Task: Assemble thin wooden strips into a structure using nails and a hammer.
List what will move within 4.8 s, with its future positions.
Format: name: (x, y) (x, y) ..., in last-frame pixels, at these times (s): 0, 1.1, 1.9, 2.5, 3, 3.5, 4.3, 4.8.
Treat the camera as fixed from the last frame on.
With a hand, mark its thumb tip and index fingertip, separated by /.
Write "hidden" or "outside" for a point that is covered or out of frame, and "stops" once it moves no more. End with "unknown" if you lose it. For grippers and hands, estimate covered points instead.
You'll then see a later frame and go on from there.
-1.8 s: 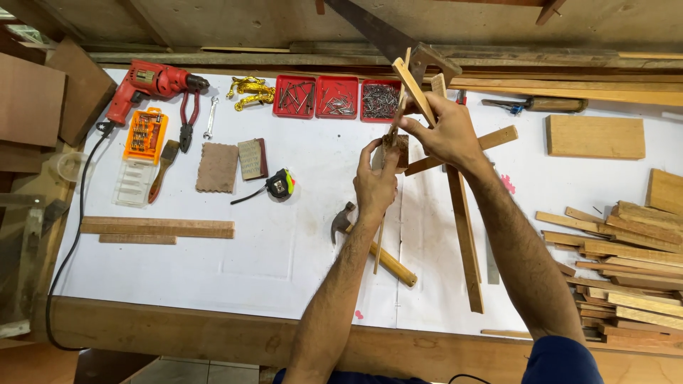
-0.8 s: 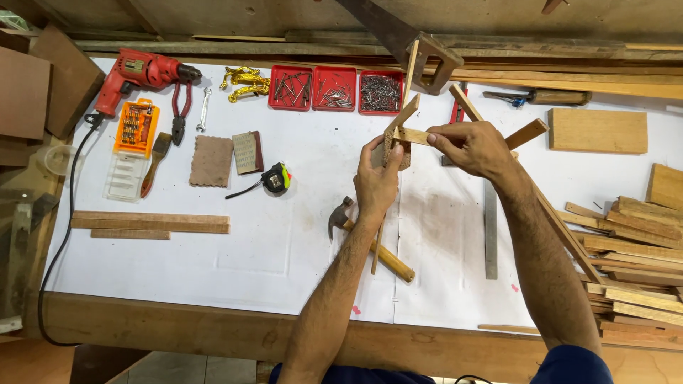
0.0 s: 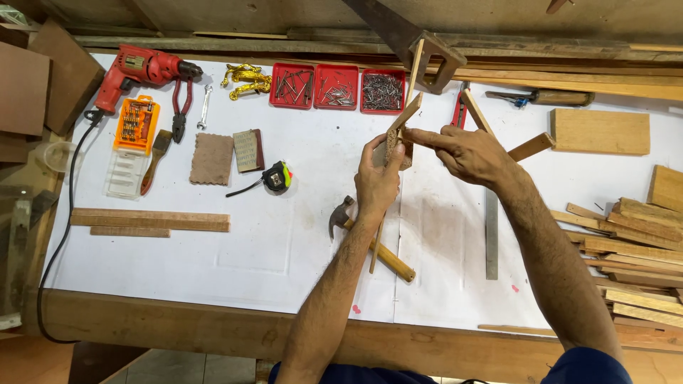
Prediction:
wooden strip frame with crossbar: (510, 158) (503, 167) (498, 170) (501, 167) (502, 165) (506, 156) (508, 155) (513, 151)
left hand: (402, 147)/(386, 139) (404, 143)/(389, 137) (405, 144)/(392, 144) (405, 143)/(392, 143) (404, 144)/(392, 144) (403, 147)/(388, 141) (417, 138)/(396, 128) (399, 131)/(399, 132)
right hand: (437, 144)/(411, 131) (441, 138)/(419, 124) (439, 137)/(421, 123) (439, 140)/(418, 124) (431, 146)/(411, 124) (431, 144)/(421, 126) (432, 143)/(425, 133) (436, 140)/(433, 134)

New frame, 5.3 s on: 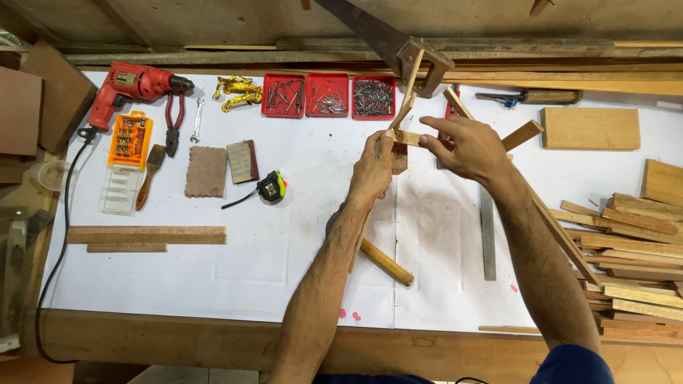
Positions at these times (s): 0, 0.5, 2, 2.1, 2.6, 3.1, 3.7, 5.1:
wooden strip frame with crossbar: (502, 153) (501, 156) (502, 161) (500, 162) (497, 158) (499, 160) (498, 163) (483, 169)
claw hammer: (378, 257) (375, 253) (450, 187) (443, 183) (438, 175) (427, 167) (430, 170) (554, 185)
right hand: (422, 142)/(419, 127) (363, 248)/(368, 223) (435, 193)/(442, 172) (432, 181)/(435, 168) (426, 183)/(436, 163) (419, 183)/(432, 159) (418, 187)/(432, 161) (511, 174)/(533, 185)

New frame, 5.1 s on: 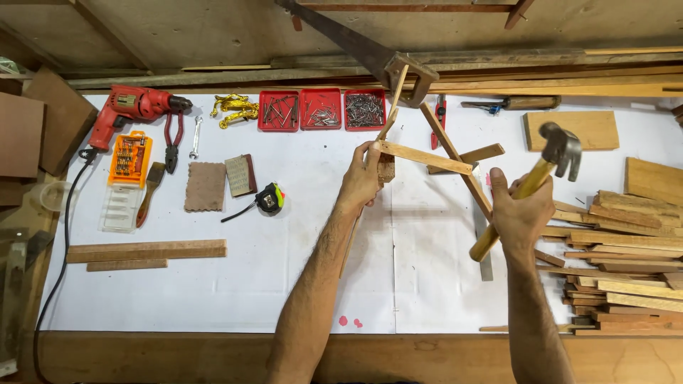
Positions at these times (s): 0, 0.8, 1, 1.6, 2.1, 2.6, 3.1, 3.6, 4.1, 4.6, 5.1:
crossed wooden strips: (380, 139) (355, 139) (339, 134) (314, 165) (320, 154) (313, 156) stops
wooden strip frame with crossbar: (465, 170) (460, 166) (443, 158) (401, 195) (389, 210) (377, 213) (379, 208) (377, 208) (379, 207) (383, 204) (385, 201)
claw hammer: (531, 181) (482, 198) (467, 190) (421, 218) (397, 240) (392, 243) (393, 231) (393, 232) (395, 231) (398, 225) (398, 224)
left hand: (376, 144)/(375, 147) (346, 141)/(356, 149) (329, 131)/(341, 142) (317, 165)/(318, 175) (303, 149)/(309, 166) (272, 155)/(289, 164) (272, 157)/(285, 165) (267, 161)/(279, 165) (271, 165)/(276, 169) (268, 172)/(276, 169) (269, 180)/(274, 176)
right hand: (492, 173)/(513, 183) (460, 184)/(460, 188) (444, 175)/(443, 180) (400, 199)/(401, 209) (383, 218)/(378, 223) (379, 218)/(379, 226) (382, 207)/(381, 216) (378, 210)/(381, 216) (381, 210)/(382, 217) (387, 203)/(387, 210) (389, 200)/(389, 209)

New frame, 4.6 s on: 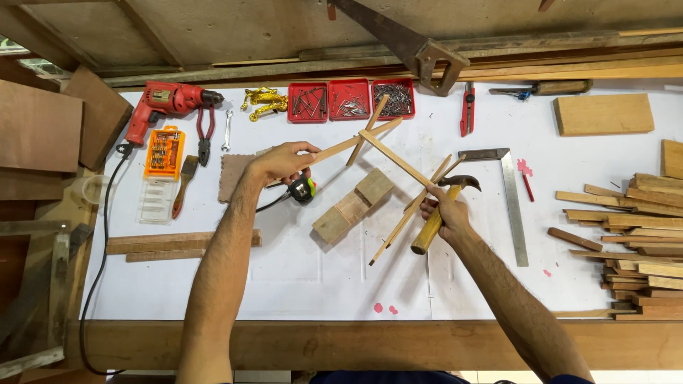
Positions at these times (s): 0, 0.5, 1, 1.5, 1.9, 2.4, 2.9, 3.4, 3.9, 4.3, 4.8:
wooden strip frame with crossbar: (428, 187) (429, 184) (426, 183) (427, 186) (426, 179) (430, 166) (428, 163) (425, 162) (427, 153) (426, 152) (418, 164)
claw hammer: (441, 209) (441, 208) (449, 213) (455, 208) (447, 217) (461, 244) stops
notched wooden block: (353, 207) (353, 207) (353, 207) (353, 207) (353, 207) (353, 207) (353, 207) (353, 207) (353, 207) (357, 214) (363, 253)
left hand: (313, 157)/(319, 156) (314, 165)/(316, 163) (309, 160)/(309, 161) (293, 165)/(288, 149) (287, 165)/(283, 154) (290, 152)/(286, 139) (288, 154)/(282, 137) (284, 158)/(278, 150) (291, 166)/(285, 154) (358, 210)/(345, 187) (381, 207)/(366, 188)
right hand: (430, 187)/(428, 195) (432, 184)/(430, 194) (446, 188)/(445, 202) (449, 210)/(462, 210) (435, 202)/(454, 180) (427, 167)/(435, 149) (429, 163)/(433, 144) (427, 160)/(431, 144) (427, 160)/(431, 144) (428, 162)/(432, 145) (416, 166)/(424, 150)

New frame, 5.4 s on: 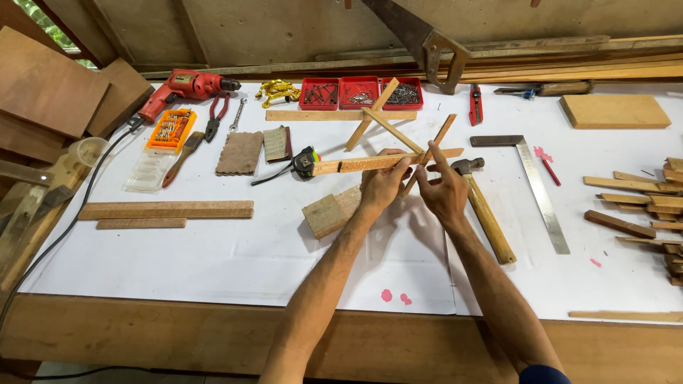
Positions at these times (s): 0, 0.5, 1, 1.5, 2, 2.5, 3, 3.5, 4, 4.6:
crossed wooden strips: (361, 115) (392, 106) (430, 101) (445, 117) (449, 124) (450, 124) (447, 133) (446, 129) (447, 129) (453, 138)
wooden strip frame with crossbar: (418, 156) (401, 171) (381, 165) (363, 136) (368, 148) (368, 134) (364, 140) stops
left hand: (407, 160)/(407, 158) (386, 166)/(391, 160) (366, 144)/(370, 133) (349, 118)/(349, 98) (399, 187)/(355, 143) (370, 170)/(359, 124) (369, 175)/(357, 143) stops
right hand: (421, 169)/(433, 144) (429, 148)/(445, 137) (441, 134)/(451, 117) (443, 152)/(456, 134) (446, 156)/(459, 138) (448, 152)/(456, 137) (449, 164)/(453, 154) (451, 160)/(455, 148) (448, 159)/(458, 145) (447, 158)/(450, 153)

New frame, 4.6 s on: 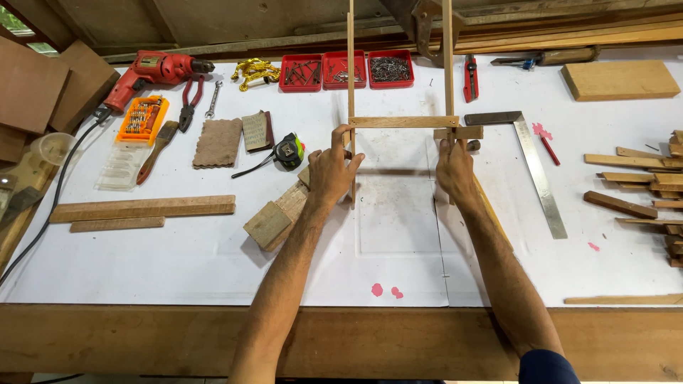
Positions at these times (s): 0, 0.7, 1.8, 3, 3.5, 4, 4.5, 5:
crossed wooden strips: (450, 117) (452, 120) (467, 117) (467, 117) (467, 117) (467, 117) (459, 97) (432, 95)
wooden strip frame with crossbar: (356, 123) (358, 123) (371, 120) (371, 120) (371, 120) (371, 120) (366, 102) (343, 96)
notched wooden block: (282, 211) (282, 211) (305, 199) (610, 166) (608, 110) (564, 129) (518, 141) (500, 145)
left hand: (363, 158)/(345, 125) (363, 160)/(347, 126) (314, 223)/(292, 194) (596, 209)/(563, 160) (579, 175)/(553, 136) (501, 168)/(475, 174) (467, 123)/(439, 114) (435, 109)/(426, 105)
right hand: (444, 139)/(447, 133) (446, 141)/(450, 136) (417, 196)/(428, 187) (599, 169)/(592, 164) (580, 140)/(599, 130) (549, 158)/(557, 141) (500, 167)/(517, 147) (481, 170)/(504, 153)

